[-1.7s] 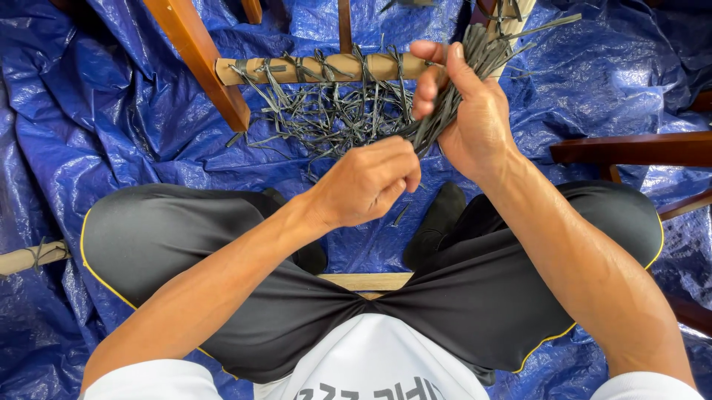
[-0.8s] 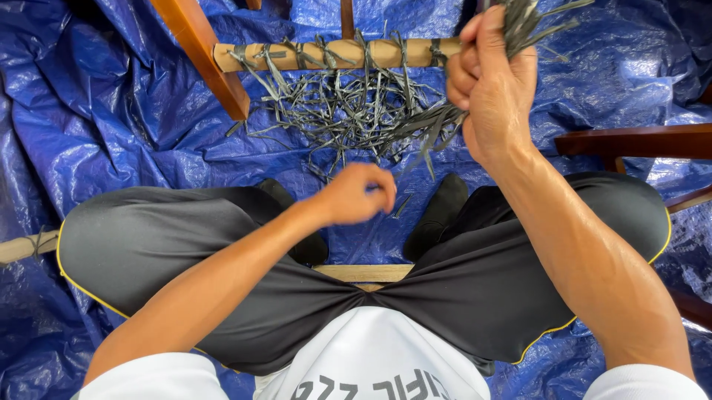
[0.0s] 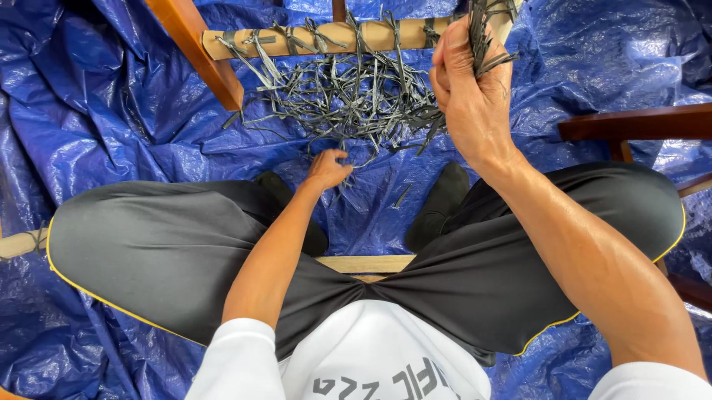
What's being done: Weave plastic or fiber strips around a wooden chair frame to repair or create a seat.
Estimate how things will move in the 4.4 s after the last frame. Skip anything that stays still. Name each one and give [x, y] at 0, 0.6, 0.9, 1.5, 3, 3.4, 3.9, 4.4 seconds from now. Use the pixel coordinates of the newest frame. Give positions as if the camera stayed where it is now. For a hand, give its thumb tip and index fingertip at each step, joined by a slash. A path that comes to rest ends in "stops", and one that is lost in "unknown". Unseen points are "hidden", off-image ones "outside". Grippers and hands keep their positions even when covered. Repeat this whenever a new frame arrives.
bundle of grey plastic strips: [469, 64] [451, 67] [377, 105] [371, 95] [387, 100] [382, 101] [438, 65] [452, 59]
loose grey plastic strips: [347, 172] [326, 87] [328, 83] [333, 74] [345, 65] [322, 43] [331, 50] [332, 46]
left hand: [350, 169]/[343, 157] [300, 99]/[304, 90] [324, 124]/[322, 116] [337, 70]/[324, 54] [343, 45]/[359, 39] [298, 11]/[319, 8] [327, 33]/[333, 40] [337, 39]/[333, 42]
right hand: [456, 35]/[443, 71] [428, 44]/[433, 93] [355, 100]/[353, 74] [356, 96]/[349, 107] [364, 78]/[340, 104] [360, 91]/[354, 124] [417, 44]/[399, 32] [435, 34]/[409, 40]

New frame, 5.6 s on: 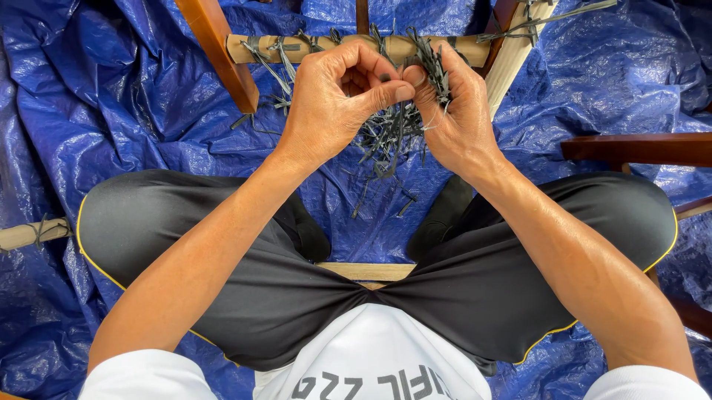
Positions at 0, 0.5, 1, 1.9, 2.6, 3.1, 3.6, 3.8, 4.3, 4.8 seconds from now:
bundle of grey plastic strips: [428, 87] [435, 88] [452, 79] [598, 84] [526, 107] [497, 91] [565, 78] [561, 86] [516, 92] [453, 119]
left hand: [411, 91]/[394, 86] [403, 69]/[391, 57] [439, 117]/[438, 44] [397, 197]/[398, 193] [427, 119]/[431, 107] [439, 142]/[446, 131] [377, 179]/[376, 175] [376, 214]/[375, 198] [378, 125]/[383, 119] [430, 140]/[426, 130]
right hand: [402, 77]/[412, 83] [415, 65]/[407, 75] [429, 61]/[428, 76] [629, 16]/[587, 67] [527, 43]/[518, 94] [475, 61]/[460, 75] [598, 42]/[562, 68] [591, 29]/[553, 73] [493, 66]/[472, 77] [426, 107]/[410, 101]

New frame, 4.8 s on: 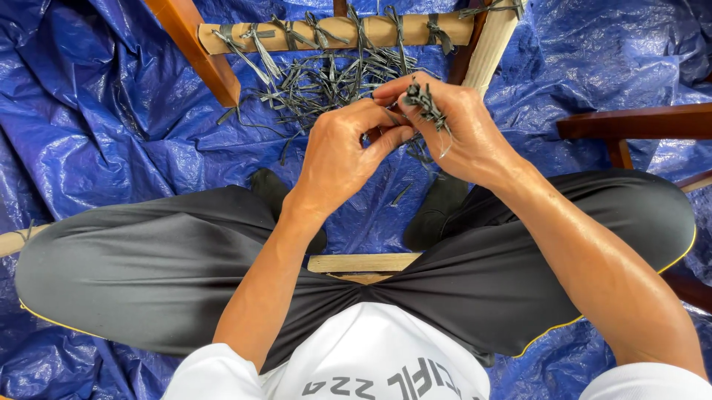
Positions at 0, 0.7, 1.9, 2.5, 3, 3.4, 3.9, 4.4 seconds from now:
bundle of grey plastic strips: [427, 111] [439, 96] [433, 112] [459, 98] [465, 99] [448, 106] [441, 100] [443, 109]
grey plastic strip: hidden hidden hidden hidden [306, 131] [350, 112] [383, 98] [390, 98]
left hand: [407, 134]/[402, 123] [375, 112]/[370, 109] [391, 117]/[399, 108] [322, 117]/[322, 118] [311, 147]/[311, 144] [340, 114]/[342, 99] [406, 104]/[396, 87] [375, 121]/[378, 119]
right hand: [398, 100]/[382, 93] [403, 92]/[408, 95] [402, 99]/[388, 104] [434, 76]/[425, 95] [426, 79]/[469, 109] [419, 86]/[414, 91] [405, 96]/[421, 105] [411, 100]/[419, 115]

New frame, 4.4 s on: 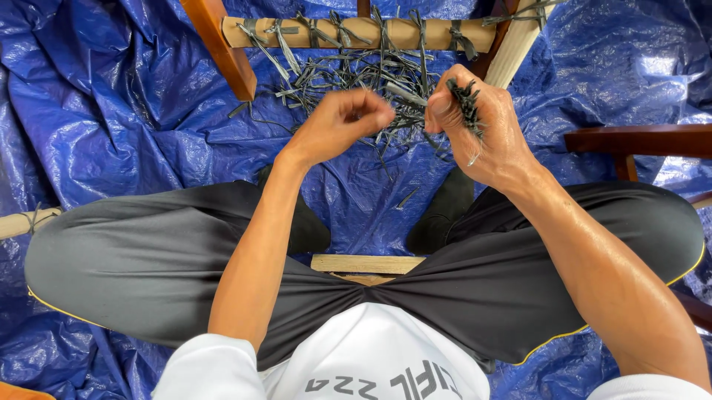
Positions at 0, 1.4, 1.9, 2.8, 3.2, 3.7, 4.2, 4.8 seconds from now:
bundle of grey plastic strips: [462, 109] [485, 75] [479, 80] [482, 72] [460, 86] [504, 57] [504, 52] [525, 52]
grey plastic strip: hidden [289, 131] [379, 53] outside outside outside [439, 38] [482, 44]
left hand: [388, 119]/[391, 117] [306, 127]/[311, 122] [364, 52]/[380, 44] outside/[421, 10] outside [455, 15]/[440, 10] [454, 52]/[443, 65] [455, 106]/[449, 125]
right hand: [431, 99]/[436, 115] [469, 47]/[462, 68] [465, 36]/[441, 44] [487, 2]/[438, 53] [448, 34]/[419, 87] [482, 14]/outside [480, 16]/[475, 23] outside/[508, 13]

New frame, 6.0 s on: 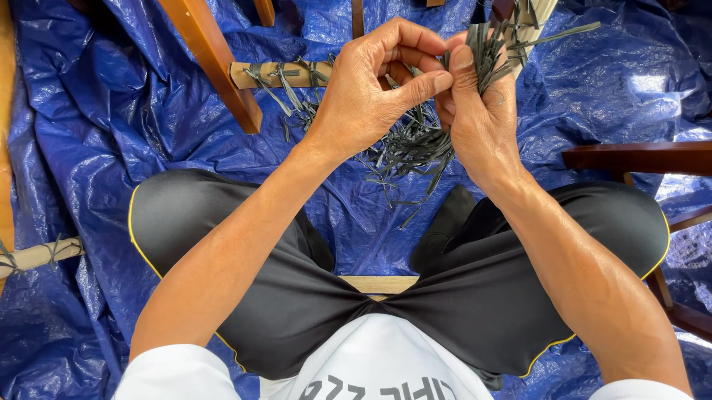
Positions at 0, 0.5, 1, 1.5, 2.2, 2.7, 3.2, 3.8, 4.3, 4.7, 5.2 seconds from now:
bundle of grey plastic strips: [465, 89] [466, 91] [483, 92] [585, 123] [551, 115] [457, 152] [453, 139] [449, 127] [420, 125] [417, 126] [417, 119]
grey plastic strip: hidden hidden hidden hidden [366, 139] [390, 130] [413, 143] hidden hidden hidden hidden
left hand: [447, 81]/[446, 47] [438, 68]/[443, 53] [443, 61]/[446, 57] [373, 155]/[374, 156] [364, 143]/[366, 139] [378, 147]/[382, 141] [392, 206]/[404, 199] [388, 161]/[387, 155] [381, 97]/[390, 93] [384, 98]/[389, 95] [390, 109]/[388, 90]
right hand: [467, 52]/[448, 59] [461, 57]/[442, 77] [476, 71]/[465, 111] [599, 83]/[570, 134] [549, 75]/[528, 123] [443, 105]/[438, 141] [443, 90]/[416, 92] [425, 100]/[412, 122] [401, 110]/[406, 137] [394, 113]/[396, 131] [398, 105]/[397, 119]

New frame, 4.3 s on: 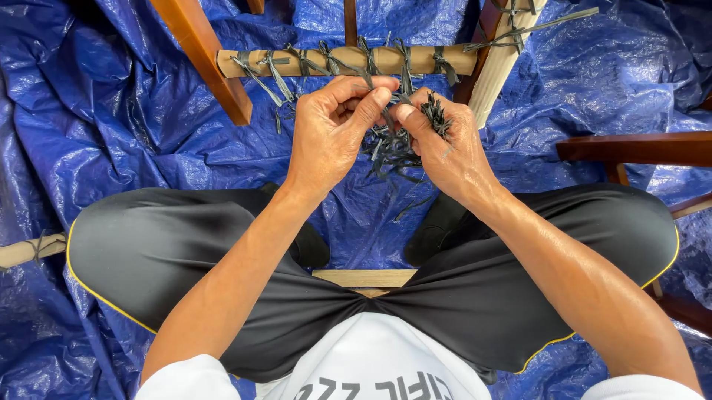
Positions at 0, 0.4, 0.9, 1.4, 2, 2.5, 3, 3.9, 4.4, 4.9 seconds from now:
bundle of grey plastic strips: [423, 122] [419, 123] [419, 117] [416, 119] [406, 123] [437, 109] [463, 97] [625, 151] [611, 137] [524, 113]
left hand: [384, 93]/[393, 89] [386, 94]/[391, 91] [393, 106]/[391, 85] [397, 122]/[385, 71] [389, 134]/[389, 67] [425, 131]/[417, 138] [448, 127]/[442, 144] [423, 149]/[429, 128] [376, 156]/[377, 139] [365, 120]/[360, 112]
right hand: [403, 106]/[407, 134] [395, 110]/[398, 128] [400, 102]/[399, 115] [389, 107]/[397, 109] [381, 123]/[397, 112] [417, 87]/[420, 91] [442, 72]/[433, 89] [574, 134]/[618, 152] [554, 126]/[608, 135] [484, 100]/[517, 115]

